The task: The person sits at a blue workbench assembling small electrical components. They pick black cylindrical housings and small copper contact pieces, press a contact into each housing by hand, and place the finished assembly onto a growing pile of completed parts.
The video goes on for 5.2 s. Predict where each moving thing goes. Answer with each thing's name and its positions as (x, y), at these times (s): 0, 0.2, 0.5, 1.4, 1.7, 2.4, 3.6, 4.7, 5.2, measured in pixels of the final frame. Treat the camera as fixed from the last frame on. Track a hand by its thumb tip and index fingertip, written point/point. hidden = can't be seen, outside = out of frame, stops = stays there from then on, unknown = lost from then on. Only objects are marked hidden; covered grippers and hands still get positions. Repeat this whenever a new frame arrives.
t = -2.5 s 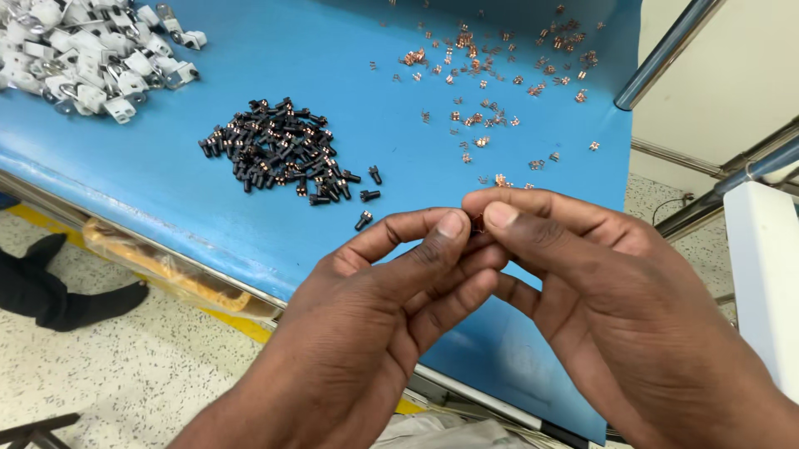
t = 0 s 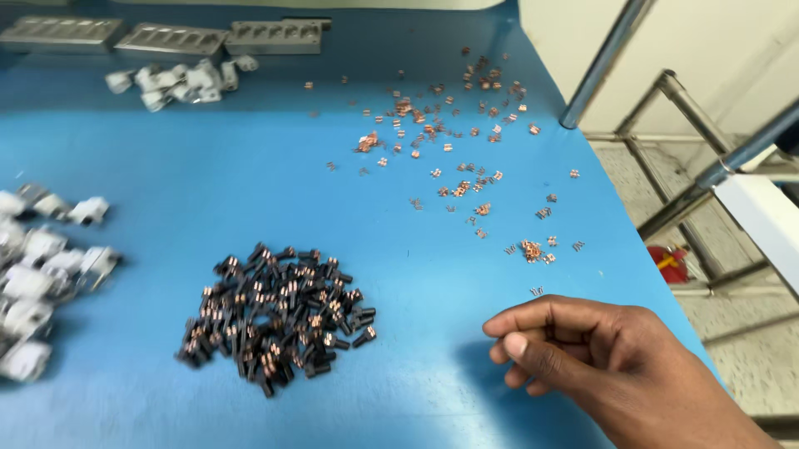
handful of black housings: hidden hidden (427, 333) (473, 405) (518, 386) (490, 439) outside (490, 421) (492, 420)
black cylindrical housing: hidden hidden hidden (470, 371) (506, 330) (508, 332) hidden (391, 305) (391, 305)
black cylindrical housing: hidden hidden hidden hidden hidden hidden hidden (526, 364) (547, 337)
right hand: (514, 345)/(504, 336) (540, 318)/(523, 315) (567, 295)/(549, 292) (476, 377)/(482, 376) (532, 327)/(528, 331) (522, 278)/(524, 257) (533, 353)/(507, 332) (559, 292)/(551, 280) (584, 270)/(567, 257)

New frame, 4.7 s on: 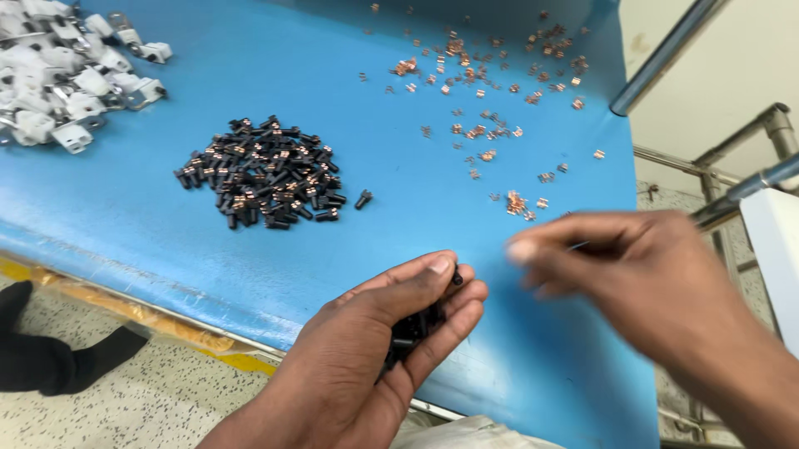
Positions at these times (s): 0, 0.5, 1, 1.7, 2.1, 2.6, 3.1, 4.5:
handful of black housings: (415, 332) (412, 324) (419, 352) (342, 316) (381, 284) (399, 297) (386, 304) (360, 297)
black cylindrical housing: (456, 278) (476, 248) (502, 266) (369, 214) stops
black cylindrical housing: hidden hidden hidden hidden (404, 245) (437, 250) (447, 236) hidden
small copper contact: hidden (536, 222) (507, 259) hidden hidden hidden hidden hidden
small copper contact: hidden hidden hidden hidden hidden (484, 224) (456, 230) hidden
left hand: (431, 264)/(451, 272) (450, 250)/(467, 259) (466, 275)/(490, 290) (347, 256)/(374, 261) (388, 224)/(413, 243) (413, 231)/(428, 252) (419, 230)/(441, 235) (365, 222)/(393, 233)
right hand: (533, 254)/(533, 246) (564, 239)/(555, 226) (535, 264)/(524, 239) (458, 180)/(472, 177) (498, 186)/(498, 195) (512, 208)/(486, 226) (477, 207)/(459, 233) (401, 215)/(389, 217)

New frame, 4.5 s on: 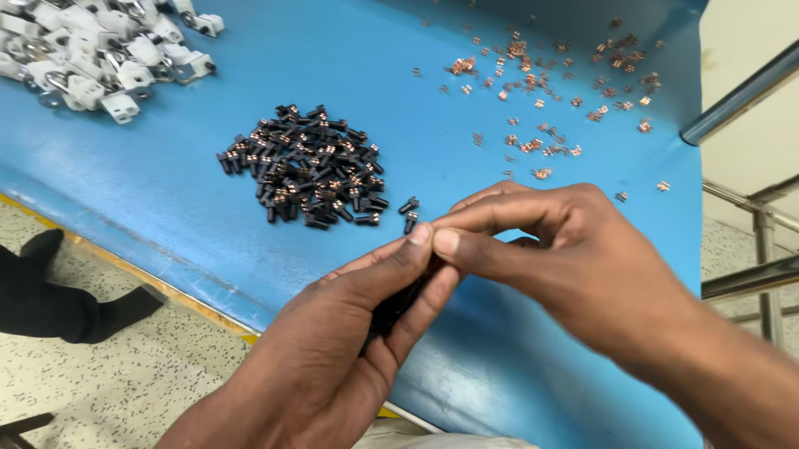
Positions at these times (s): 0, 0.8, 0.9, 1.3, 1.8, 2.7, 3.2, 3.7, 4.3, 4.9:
handful of black housings: (393, 309) (422, 301) (438, 304) (460, 291) (451, 281) (413, 311) (423, 338) (377, 334) (440, 324) (424, 343)
black cylindrical housing: hidden (477, 230) (495, 223) (532, 196) (534, 199) (507, 233) (473, 247) (443, 259) stops
black cylindrical housing: hidden hidden hidden hidden hidden hidden hidden hidden (485, 276) (492, 257)
small copper contact: hidden (525, 185) (514, 203) (536, 183) (537, 174) (520, 210) (493, 252) hidden hidden hidden
left hand: (408, 232)/(433, 245) (452, 218)/(472, 234) (469, 208)/(495, 227) (495, 197)/(519, 199) (490, 190)/(491, 183) (464, 236)/(462, 223) (475, 249)/(495, 252) (391, 275)/(418, 281) (456, 248)/(489, 250) (453, 253)/(478, 266)
right hand: (449, 231)/(432, 229) (554, 193)/(534, 172) (551, 222)/(536, 191) (563, 190)/(555, 161) (557, 185)/(545, 157) (547, 223)/(533, 200) (504, 261)/(492, 246) (507, 231)/(510, 223) (569, 226)/(544, 221) (588, 239)/(549, 235)

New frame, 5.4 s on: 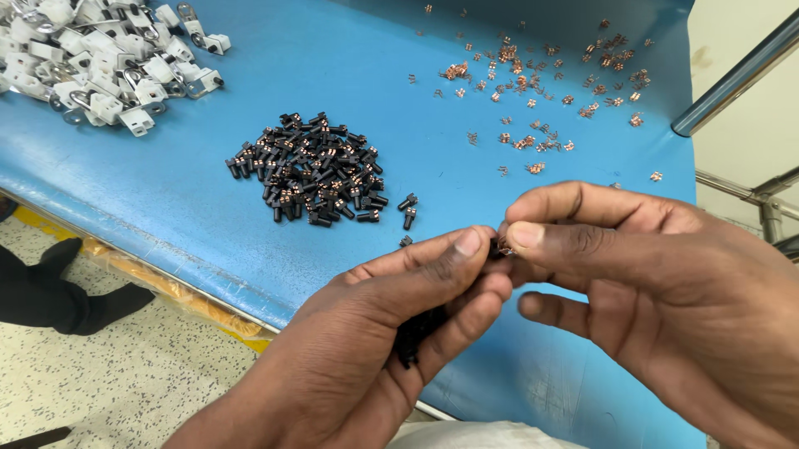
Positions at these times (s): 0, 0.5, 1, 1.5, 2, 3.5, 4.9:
handful of black housings: (418, 333) (414, 346) (404, 334) (387, 326) (338, 328) (386, 343) (410, 336)
black cylindrical housing: (496, 249) (468, 224) (449, 207) stops
black cylindrical housing: hidden hidden hidden hidden (370, 244) (494, 256) hidden
small copper contact: hidden hidden hidden hidden (435, 340) (502, 257) hidden
left hand: (466, 238)/(497, 252) (445, 261)/(471, 285) (403, 281)/(428, 290) (383, 263)/(414, 278) (344, 238)/(380, 240) (459, 279)/(478, 271) (436, 256)/(459, 274)
right hand: (544, 231)/(510, 238) (508, 279)/(502, 268) (596, 240)/(589, 204) (610, 298)/(591, 268) (455, 368)/(443, 326) (515, 256)/(484, 240) (593, 230)/(585, 216)

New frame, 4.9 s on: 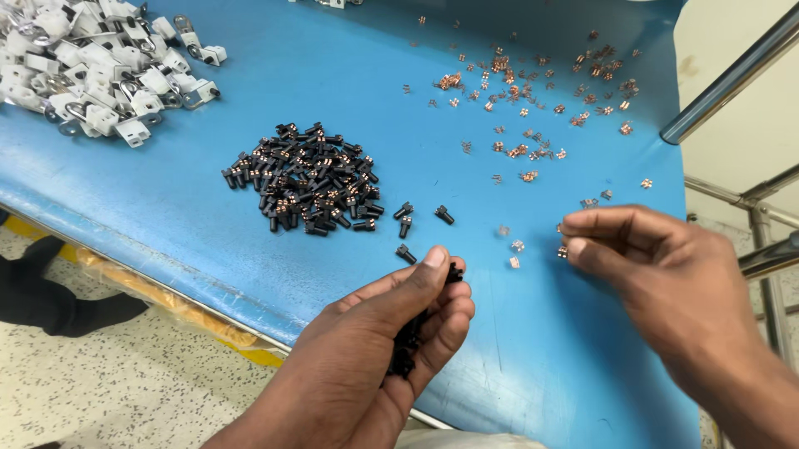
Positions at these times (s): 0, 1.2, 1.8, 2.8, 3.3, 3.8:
black cylindrical housing: (454, 272) (452, 264) (462, 249) (475, 246) (500, 261) (476, 265)
small copper contact: hidden hidden hidden (505, 215) (505, 258) hidden
left hand: (431, 264)/(455, 281) (430, 257)/(443, 274) (430, 247)/(450, 267) (443, 247)/(463, 266) (468, 256)/(491, 289) (423, 269)/(440, 289)
right hand: (586, 237)/(578, 223) (566, 242)/(564, 226) (527, 235)/(534, 226) (520, 232)/(520, 214) (527, 274)/(516, 245) (490, 260)/(494, 258)

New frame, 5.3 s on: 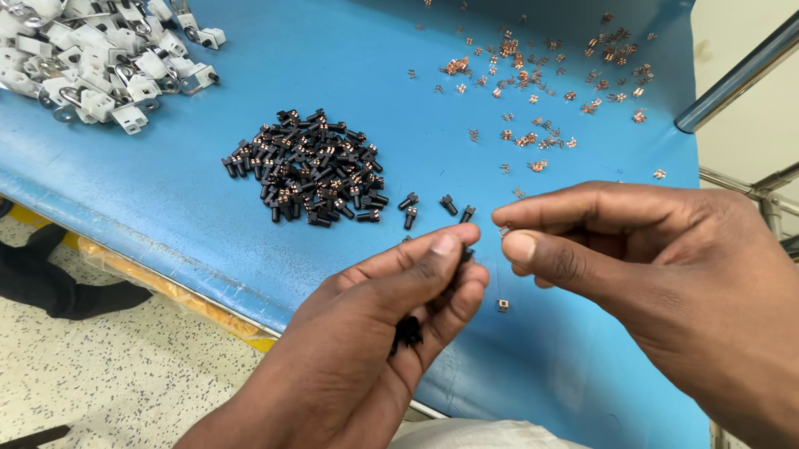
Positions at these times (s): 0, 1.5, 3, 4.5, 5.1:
handful of black housings: (407, 332) (396, 327) (541, 419) (396, 345) (426, 299)
black cylindrical housing: (466, 254) (468, 225) (445, 224) (445, 224) hidden
black cylindrical housing: hidden (424, 293) (576, 272) (444, 242) hidden
small copper contact: (504, 232) (465, 227) hidden hidden hidden
left hand: (437, 242)/(467, 248) (409, 266)/(427, 274) (567, 279)/(564, 265) (409, 264)/(444, 265) (469, 212)/(494, 212)
right hand: (532, 255)/(515, 225) (495, 220)/(490, 210) (626, 324)/(596, 280) (516, 297)/(518, 296) (540, 184)/(496, 206)

